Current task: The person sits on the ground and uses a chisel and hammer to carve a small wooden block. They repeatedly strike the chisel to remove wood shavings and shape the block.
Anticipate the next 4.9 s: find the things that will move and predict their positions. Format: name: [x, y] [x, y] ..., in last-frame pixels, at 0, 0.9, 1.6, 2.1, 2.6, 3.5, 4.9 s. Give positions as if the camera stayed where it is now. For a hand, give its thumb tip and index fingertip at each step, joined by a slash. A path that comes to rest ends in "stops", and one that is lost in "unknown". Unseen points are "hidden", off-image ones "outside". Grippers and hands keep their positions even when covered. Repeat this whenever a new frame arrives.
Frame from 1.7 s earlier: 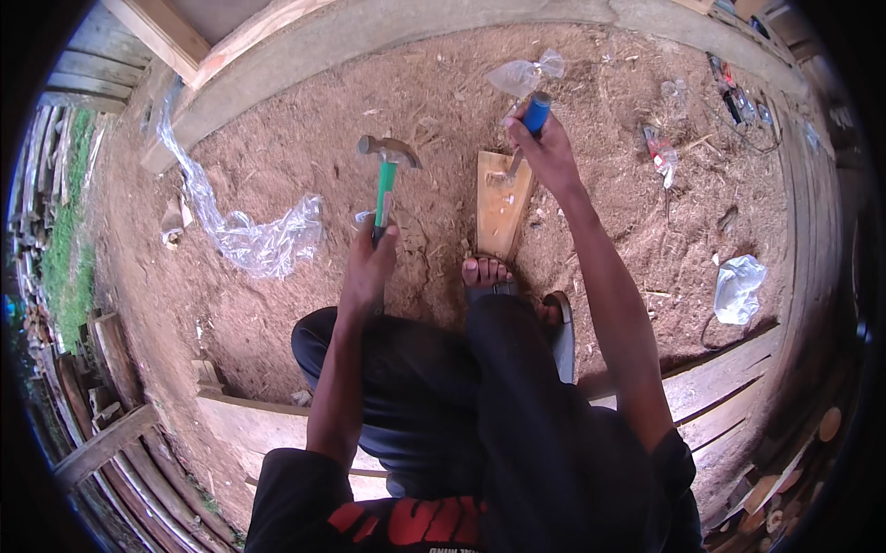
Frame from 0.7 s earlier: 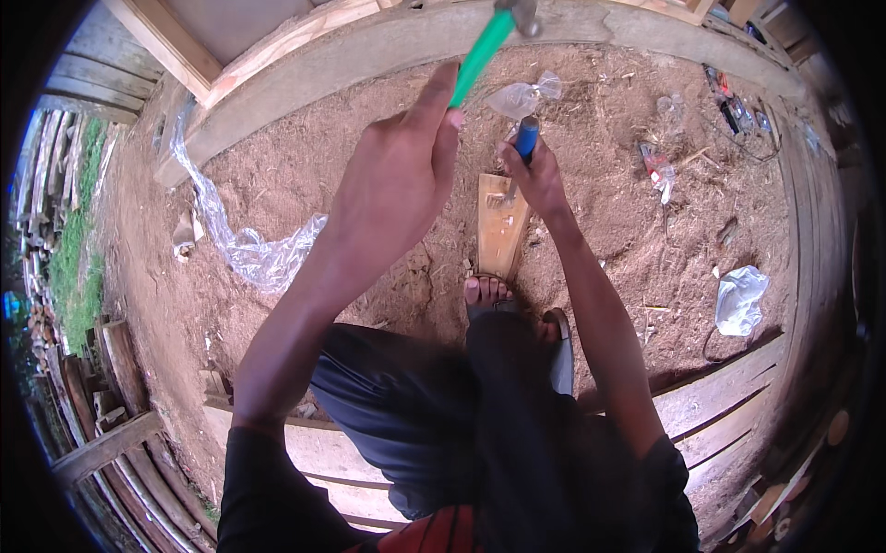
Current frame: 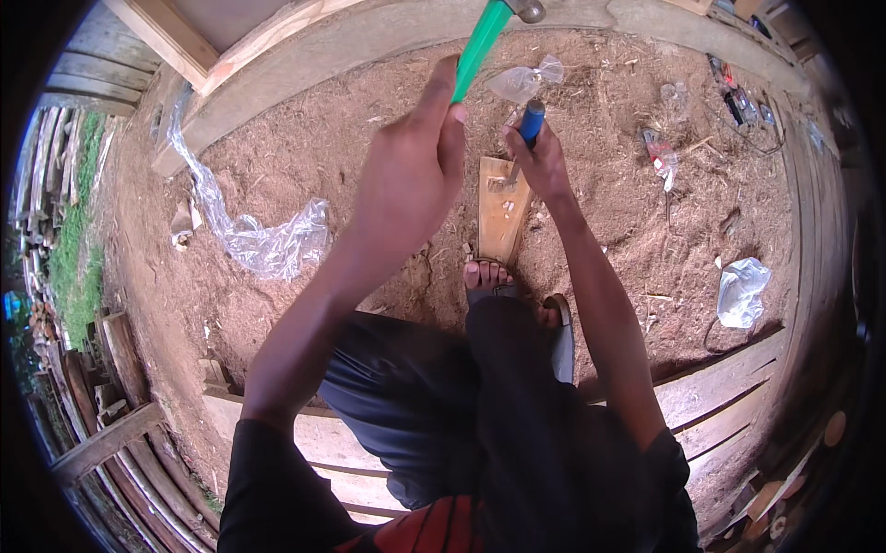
green-handled claw hammer: [475, 55] [361, 235] [390, 200] [458, 133] [441, 91] [432, 153] [442, 129]
blue-handled chisel: [527, 135] [610, 198] [519, 144] [504, 141] [509, 143] [504, 142] [510, 152]
left hand: [467, 128]/[470, 81] [362, 270]/[356, 249] [385, 251]/[381, 216] [427, 183]/[428, 121] [421, 179]/[410, 107] [408, 200]/[410, 155] [414, 217]/[408, 151]
right hand: [509, 132]/[518, 134] [623, 178]/[627, 180] [503, 137]/[503, 138] [486, 141]/[493, 142] [487, 141]/[494, 141] [483, 141]/[490, 136] [492, 147]/[496, 146]

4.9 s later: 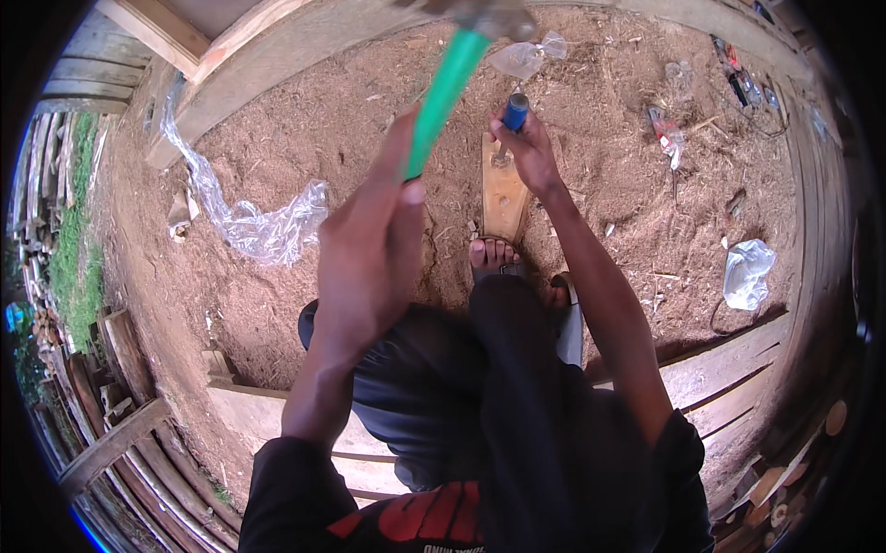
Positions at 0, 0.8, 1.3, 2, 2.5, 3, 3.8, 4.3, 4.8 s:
green-handled claw hammer: [443, 100] [494, 104] [406, 185] [372, 217] [396, 229] [418, 247] [410, 248] [432, 342] [443, 294]
blue-handled chisel: [511, 126] [514, 118] [511, 95] [559, 152] [509, 206] [503, 227] [492, 227] [490, 221] [489, 219]
left hand: [416, 193]/[407, 124] [461, 155]/[459, 98] [402, 233]/[391, 200] [376, 256]/[365, 235] [385, 270]/[399, 257] [408, 283]/[416, 276] [399, 288]/[406, 277] [427, 356]/[411, 329] [433, 324]/[411, 307]
right hand: [492, 122]/[496, 121] [496, 116]/[501, 115] [500, 79]/[504, 80] [555, 140]/[562, 136] [494, 204]/[505, 190] [477, 221]/[482, 213] [469, 218]/[472, 214] stops

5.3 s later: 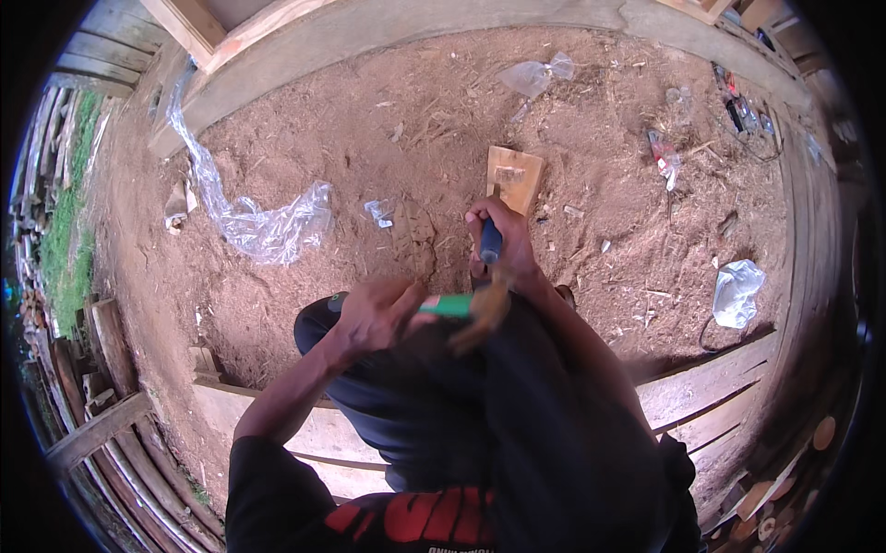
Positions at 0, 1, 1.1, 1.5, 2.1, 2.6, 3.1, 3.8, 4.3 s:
green-handled claw hammer: [446, 304] [437, 294] [432, 305] [439, 288] [425, 280] [441, 305] [401, 276] [326, 266] [318, 273]
blue-handled chisel: [491, 228] [491, 227] [489, 225] [488, 222] [486, 225] [489, 225] [488, 225] [468, 232] [454, 217]
left hand: [434, 323]/[417, 303] [424, 324]/[410, 298] [422, 319]/[405, 297] [427, 318]/[409, 296] [423, 308]/[402, 289] [427, 333]/[408, 313] [401, 285]/[391, 280] [330, 284]/[351, 295] [332, 298]/[349, 295]
right hand: [471, 216]/[475, 214] [471, 217]/[476, 213] [469, 214]/[474, 211] [470, 213]/[475, 210] [470, 217]/[475, 214] [471, 212]/[476, 205] [464, 225]/[468, 206] [437, 245]/[441, 237] [437, 233]/[436, 216]

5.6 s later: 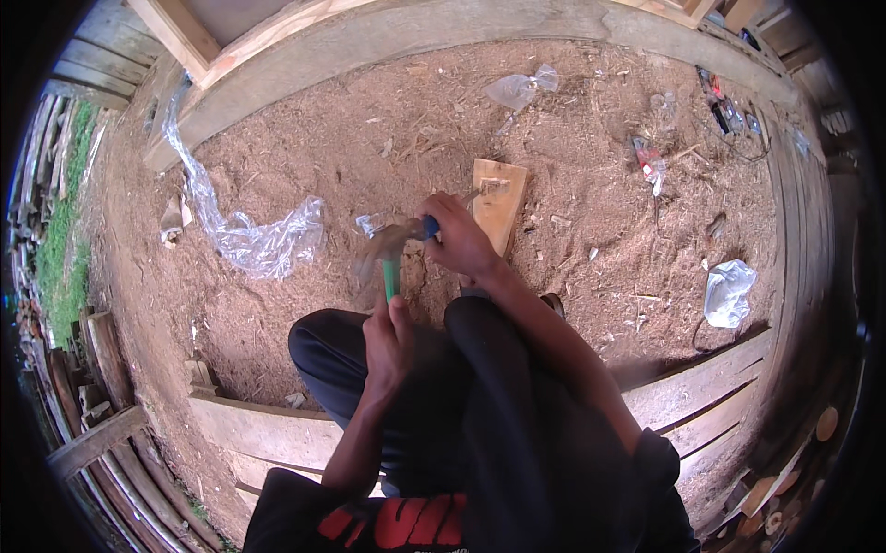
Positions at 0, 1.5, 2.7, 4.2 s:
green-handled claw hammer: [392, 276] [418, 268] [316, 278] [353, 278]
blue-handled chisel: [444, 216] [465, 219] [449, 211] [451, 202]
left hand: [365, 304]/[386, 315] [413, 296]/[410, 306] [319, 297]/[344, 316] [386, 286]/[400, 296]
right hand: [426, 229]/[424, 216] [441, 232]/[445, 220] [429, 213]/[431, 202] [431, 204]/[433, 189]

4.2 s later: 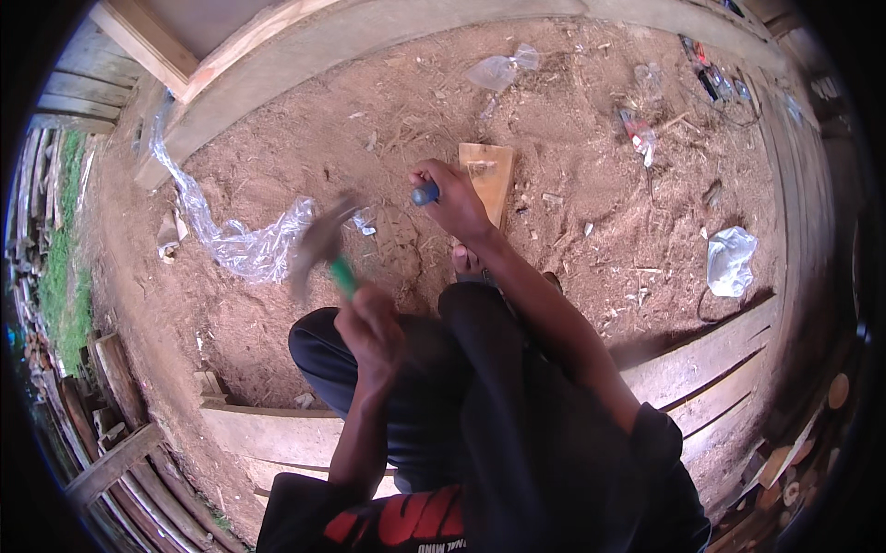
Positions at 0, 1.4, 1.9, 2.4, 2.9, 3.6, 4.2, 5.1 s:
green-handled claw hammer: [342, 275] [412, 253] [417, 256] [407, 248] [410, 248] [271, 259] [271, 262] [337, 265]
blue-handled chisel: [435, 189] [444, 187] [446, 187] [455, 188] [456, 185] [415, 180] [386, 178] [503, 254]
left hand: [374, 280]/[391, 288] [412, 269]/[407, 284] [412, 273]/[402, 266] [382, 276]/[392, 281] [402, 270]/[396, 278] [281, 276]/[304, 296] [276, 281]/[302, 298] [344, 281]/[363, 293]
right hand: [416, 194]/[415, 179] [422, 182]/[427, 174] [427, 178]/[431, 172] [431, 177]/[436, 175] [430, 180]/[435, 175] [394, 182]/[395, 177] [377, 177]/[377, 181] [493, 258]/[486, 255]

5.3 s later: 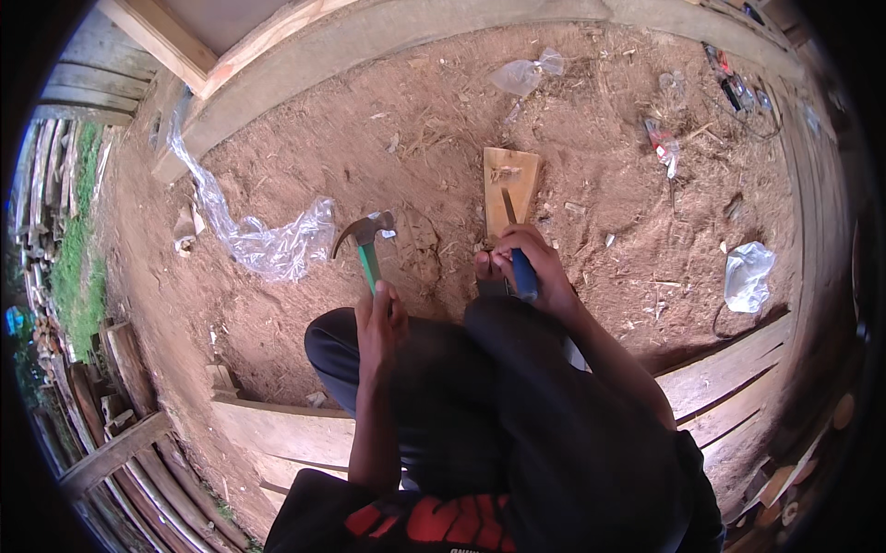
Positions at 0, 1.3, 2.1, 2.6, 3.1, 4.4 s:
green-handled claw hammer: [370, 264] [474, 299] [459, 288] [457, 287] [452, 318] [438, 350]
blue-handled chisel: [518, 252] [506, 231] [506, 219] stops
left hand: [376, 282]/[393, 294] [465, 335]/[452, 319] [449, 313]/[437, 303] [448, 315]/[441, 286] [446, 329]/[443, 314] [453, 323]/[441, 312]
right hand: [498, 263]/[503, 254] [483, 233]/[501, 230] [479, 223]/[496, 221] [478, 216]/[496, 215] [479, 225]/[496, 221] [480, 227]/[495, 219]

